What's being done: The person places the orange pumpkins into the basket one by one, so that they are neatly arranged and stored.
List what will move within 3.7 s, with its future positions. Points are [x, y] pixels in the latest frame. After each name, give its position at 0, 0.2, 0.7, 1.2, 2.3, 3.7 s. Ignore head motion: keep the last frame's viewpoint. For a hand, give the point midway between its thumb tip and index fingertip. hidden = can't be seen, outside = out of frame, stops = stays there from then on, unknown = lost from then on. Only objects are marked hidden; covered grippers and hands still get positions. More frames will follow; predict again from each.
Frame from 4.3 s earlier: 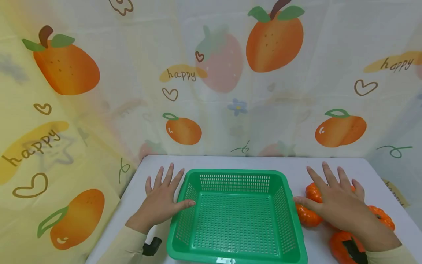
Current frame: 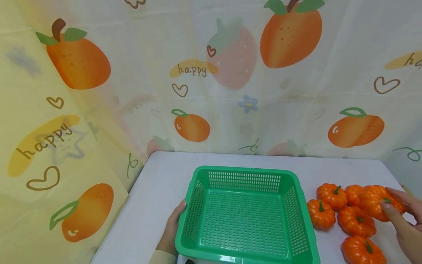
small orange pumpkin: [381, 202] [371, 200] [343, 193] [319, 189] [277, 176] [237, 177]
left hand: [288, 150] [287, 151] [287, 150] [186, 193] stops
right hand: [385, 192] [374, 189] [339, 185] [314, 181] [271, 169] [229, 171]

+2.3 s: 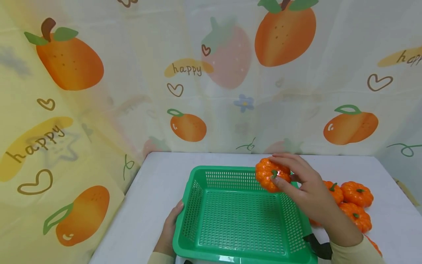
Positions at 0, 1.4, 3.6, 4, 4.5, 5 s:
small orange pumpkin: [273, 175] [234, 177] [216, 196] [217, 198] [215, 196] [212, 195]
right hand: [267, 168] [226, 170] [208, 189] [209, 192] [208, 190] [208, 187]

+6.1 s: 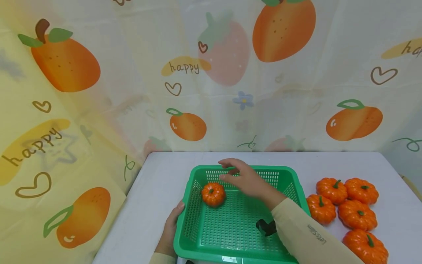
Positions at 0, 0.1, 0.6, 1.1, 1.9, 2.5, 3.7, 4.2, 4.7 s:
right hand: [215, 169] [216, 167] [229, 160] [243, 157] [260, 154] [268, 163] [306, 173] [326, 183] [345, 191]

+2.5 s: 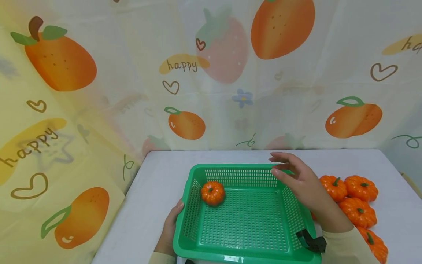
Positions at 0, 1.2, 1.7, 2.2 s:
right hand: [267, 161] [306, 172] [326, 182] [345, 189]

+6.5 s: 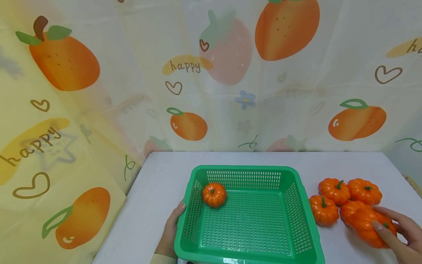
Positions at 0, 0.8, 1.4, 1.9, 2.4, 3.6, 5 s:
large orange pumpkin: [374, 227] [356, 216] [344, 209] [330, 203] [319, 195] [288, 190] [253, 196]
right hand: [370, 212] [350, 200] [337, 195] [325, 188] [312, 183] [281, 181] [242, 187]

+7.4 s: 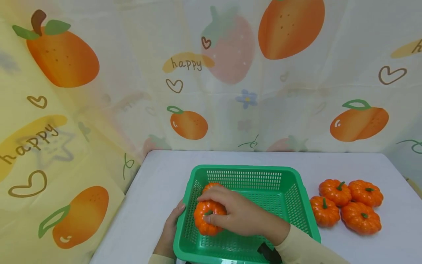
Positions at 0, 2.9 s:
large orange pumpkin: [210, 217] [214, 234]
right hand: [196, 209] [205, 232]

